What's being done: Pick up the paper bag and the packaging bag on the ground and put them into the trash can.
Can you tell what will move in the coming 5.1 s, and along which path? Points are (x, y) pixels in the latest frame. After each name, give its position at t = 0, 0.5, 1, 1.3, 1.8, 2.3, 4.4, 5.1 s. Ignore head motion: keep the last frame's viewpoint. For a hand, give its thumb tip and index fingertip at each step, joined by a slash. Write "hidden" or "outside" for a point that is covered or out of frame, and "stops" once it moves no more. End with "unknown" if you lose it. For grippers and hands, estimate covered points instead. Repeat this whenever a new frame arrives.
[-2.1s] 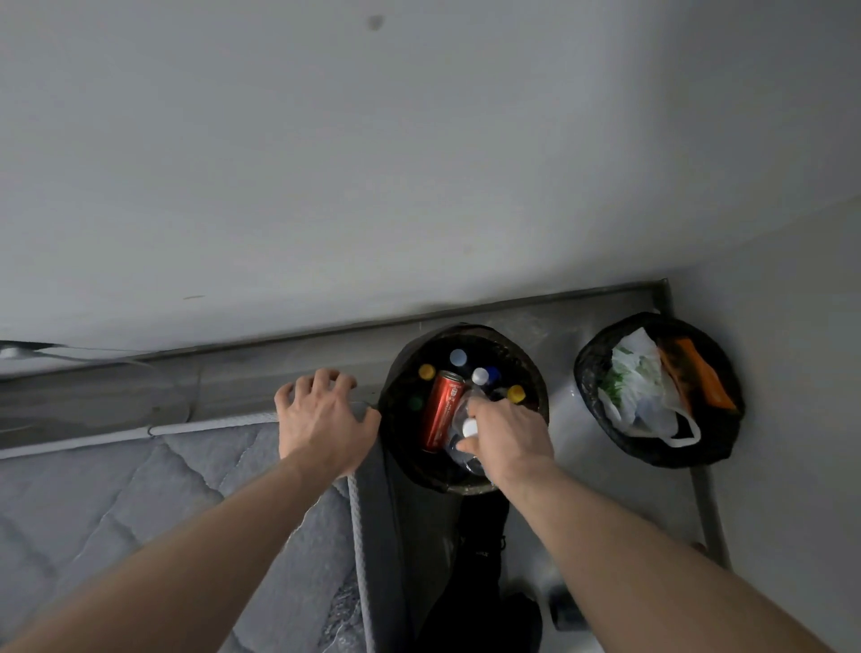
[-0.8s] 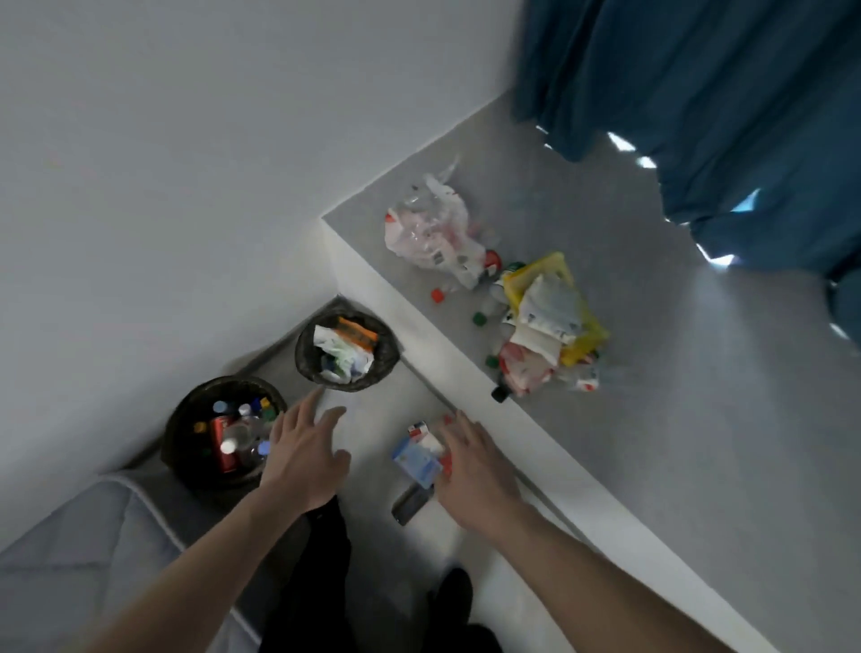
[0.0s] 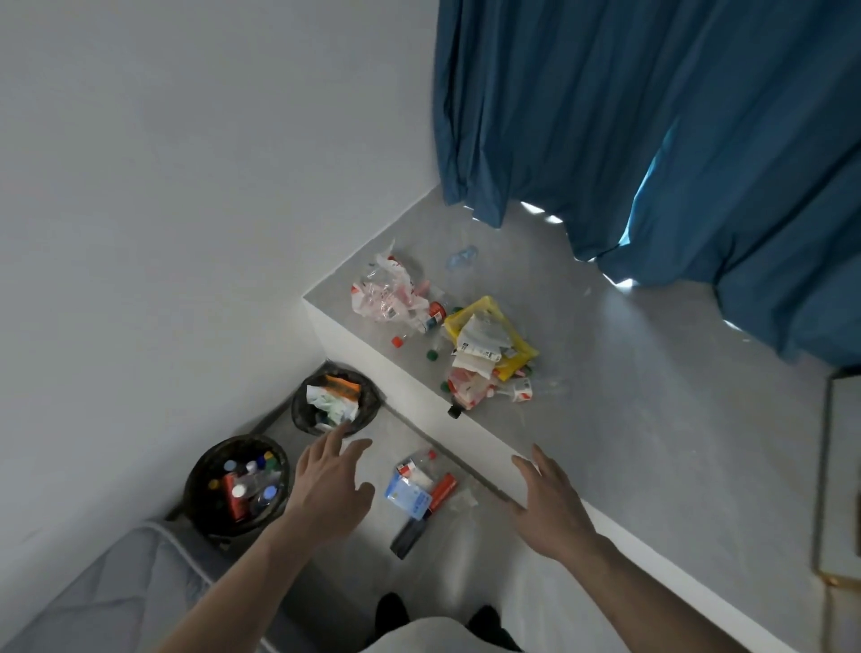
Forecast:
yellow packaging bag with white paper: (492, 338) (492, 338) (492, 338) (492, 338) (492, 338) (492, 338) (541, 337) (570, 417)
white paper bag: (480, 346) (480, 346) (480, 346) (480, 346) (480, 346) (499, 344) (628, 377) (648, 409)
left hand: (371, 481)/(370, 431) (461, 434)/(451, 392) (521, 385)/(511, 360) (501, 359)/(502, 349) (487, 371)/(484, 366) (497, 347)/(504, 316) (535, 311)/(522, 314) (559, 394)/(544, 388)
right hand: (507, 499)/(515, 453) (578, 444)/(580, 403) (652, 402)/(644, 368) (648, 386)/(643, 357) (610, 369)/(611, 347) (598, 355)/(605, 334) (641, 358)/(641, 360) (692, 405)/(690, 400)

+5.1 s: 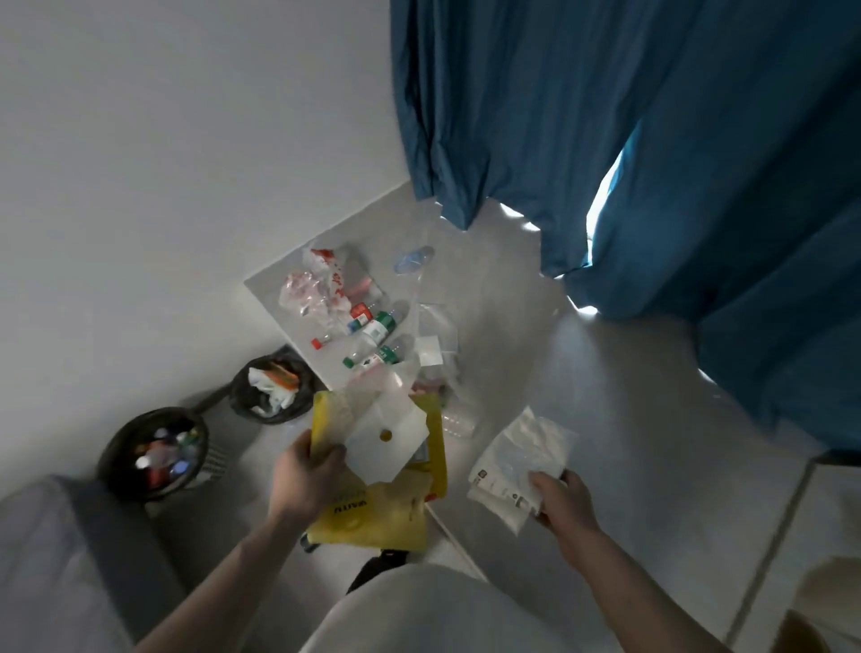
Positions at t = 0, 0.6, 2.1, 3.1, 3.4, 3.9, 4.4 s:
yellow packaging bag with white paper: (377, 469) outside (10, 479) (64, 385) (134, 354) (253, 371) (273, 384)
white paper bag: (519, 467) (373, 498) (248, 408) (227, 421) (240, 412) (285, 424) (292, 423)
left hand: (342, 446)/(336, 434) outside outside (27, 364)/(28, 359) (115, 336)/(120, 336) (237, 368)/(248, 364) (264, 385)/(274, 384)
right hand: (533, 480)/(534, 473) (369, 526)/(376, 517) (212, 427)/(217, 419) (189, 430)/(191, 426) (210, 405)/(221, 406) (274, 420)/(280, 418) (279, 427)/(287, 421)

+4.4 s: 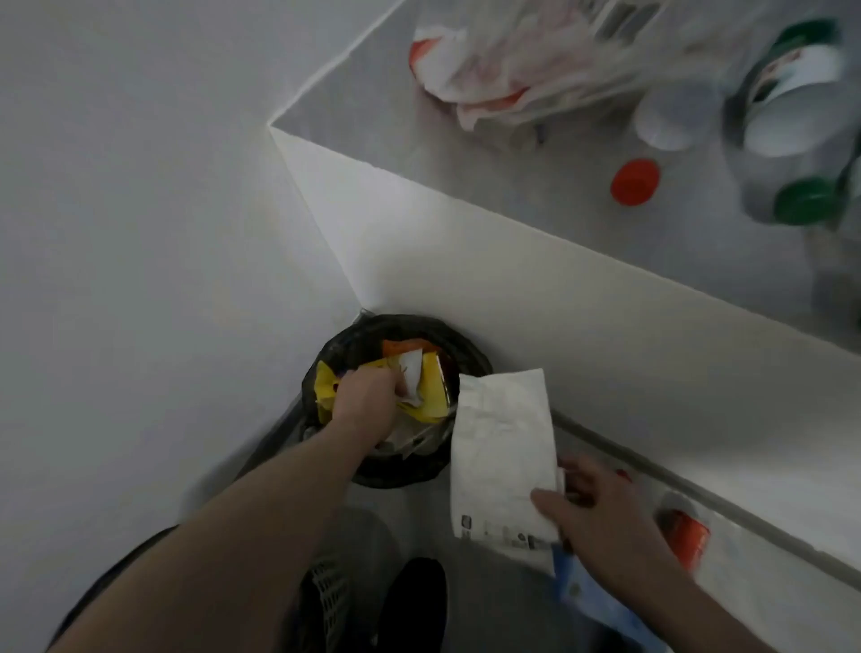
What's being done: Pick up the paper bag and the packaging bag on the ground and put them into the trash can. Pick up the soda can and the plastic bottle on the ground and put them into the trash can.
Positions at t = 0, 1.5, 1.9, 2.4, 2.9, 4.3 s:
yellow packaging bag with white paper: (404, 386) (369, 453) (388, 474) (389, 478) (368, 458) (368, 458)
white paper bag: (504, 464) (403, 394) (390, 393) (395, 416) (396, 411) (392, 404)
left hand: (387, 394)/(403, 386) (339, 431)/(362, 405) (395, 461)/(398, 419) (396, 456)/(399, 424) (346, 451)/(368, 414) outside
right hand: (529, 494)/(537, 469) (423, 413)/(415, 397) (417, 434)/(410, 427) (424, 451)/(408, 416) (442, 460)/(429, 433) outside

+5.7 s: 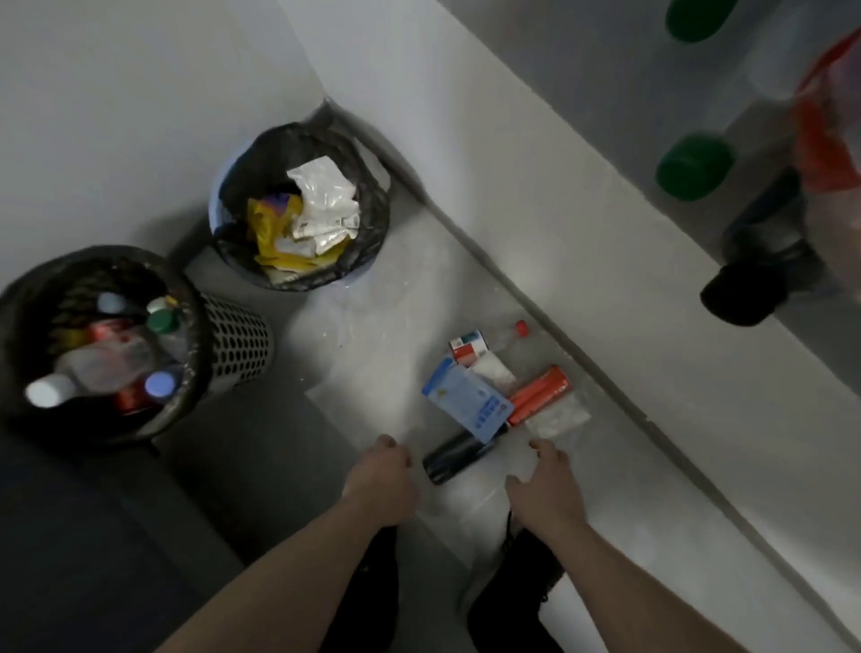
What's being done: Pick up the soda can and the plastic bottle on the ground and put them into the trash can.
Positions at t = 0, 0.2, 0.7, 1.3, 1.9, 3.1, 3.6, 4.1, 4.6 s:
dark plastic bottle with black cap: (457, 455) (457, 455) (453, 459) (433, 449) (423, 552) hidden hidden outside outside
blue packaging bag: (467, 399) (469, 399) (488, 409) (555, 370) (583, 439) (378, 296) (258, 235) (341, 222) (310, 212)
red soda can: (537, 394) (537, 394) (537, 394) (512, 403) (580, 552) hidden hidden (290, 232) (239, 253)
left hand: (408, 486)/(409, 465) (444, 493)/(450, 471) (442, 509)/(453, 494) (413, 486)/(426, 489) outside/(357, 575) unknown
right hand: (509, 478)/(529, 444) (488, 430)/(506, 404) (503, 420)/(503, 413) (499, 392)/(513, 397) (560, 544)/(567, 526) unknown

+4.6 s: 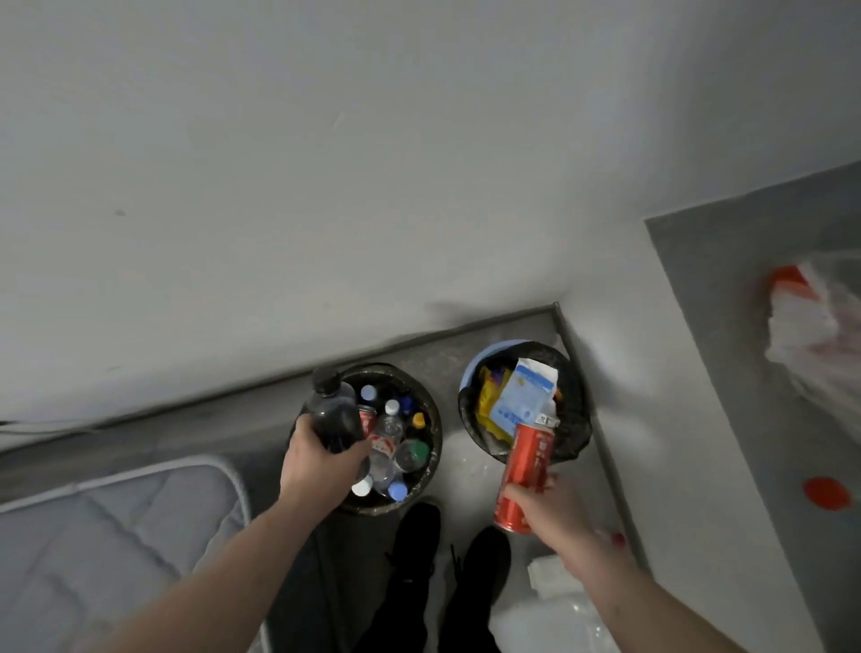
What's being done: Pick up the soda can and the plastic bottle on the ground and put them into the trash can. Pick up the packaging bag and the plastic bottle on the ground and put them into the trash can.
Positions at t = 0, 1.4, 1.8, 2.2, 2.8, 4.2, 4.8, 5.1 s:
dark plastic bottle with black cap: (335, 413) (336, 434) stops
red soda can: (525, 477) (381, 403) stops
left hand: (367, 443)/(331, 423) (294, 461)/(303, 430) outside/(267, 562) outside unknown
right hand: (500, 494)/(516, 490) (403, 476)/(418, 434) outside/(529, 645) unknown

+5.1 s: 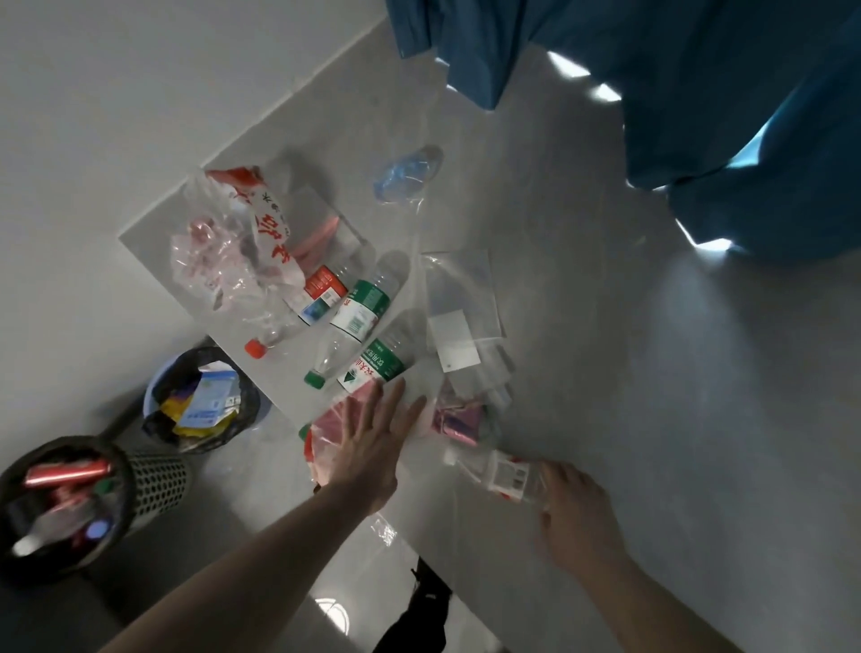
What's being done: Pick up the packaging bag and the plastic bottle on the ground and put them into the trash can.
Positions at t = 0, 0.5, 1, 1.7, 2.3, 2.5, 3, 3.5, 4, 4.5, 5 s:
clear bottle with white cap and barcode label: (509, 477) (539, 492) stops
pink and clear plastic bags: (336, 434) (397, 415) (445, 439) (485, 391) (491, 386) (493, 367) (505, 356) (572, 351) outside hidden hidden
clear zip bags with cream paper insert: (460, 420) (489, 406) (542, 400) (590, 424) (577, 431) (608, 433) (704, 446) (751, 453) outside outside hidden
left hand: (392, 471)/(419, 394) (433, 427)/(473, 383) (466, 472)/(471, 410) (472, 436)/(463, 387) (494, 395)/(522, 323) (521, 385)/(527, 325) (523, 351)/(521, 343) (555, 329)/(570, 315) outside unknown
right hand: (549, 543)/(543, 490) (468, 459)/(494, 374) (553, 446)/(530, 399) (614, 452)/(603, 425) (604, 447)/(605, 430) (631, 453)/(637, 436) (705, 469)/(716, 458) (760, 477)/(774, 472) outside outside unknown

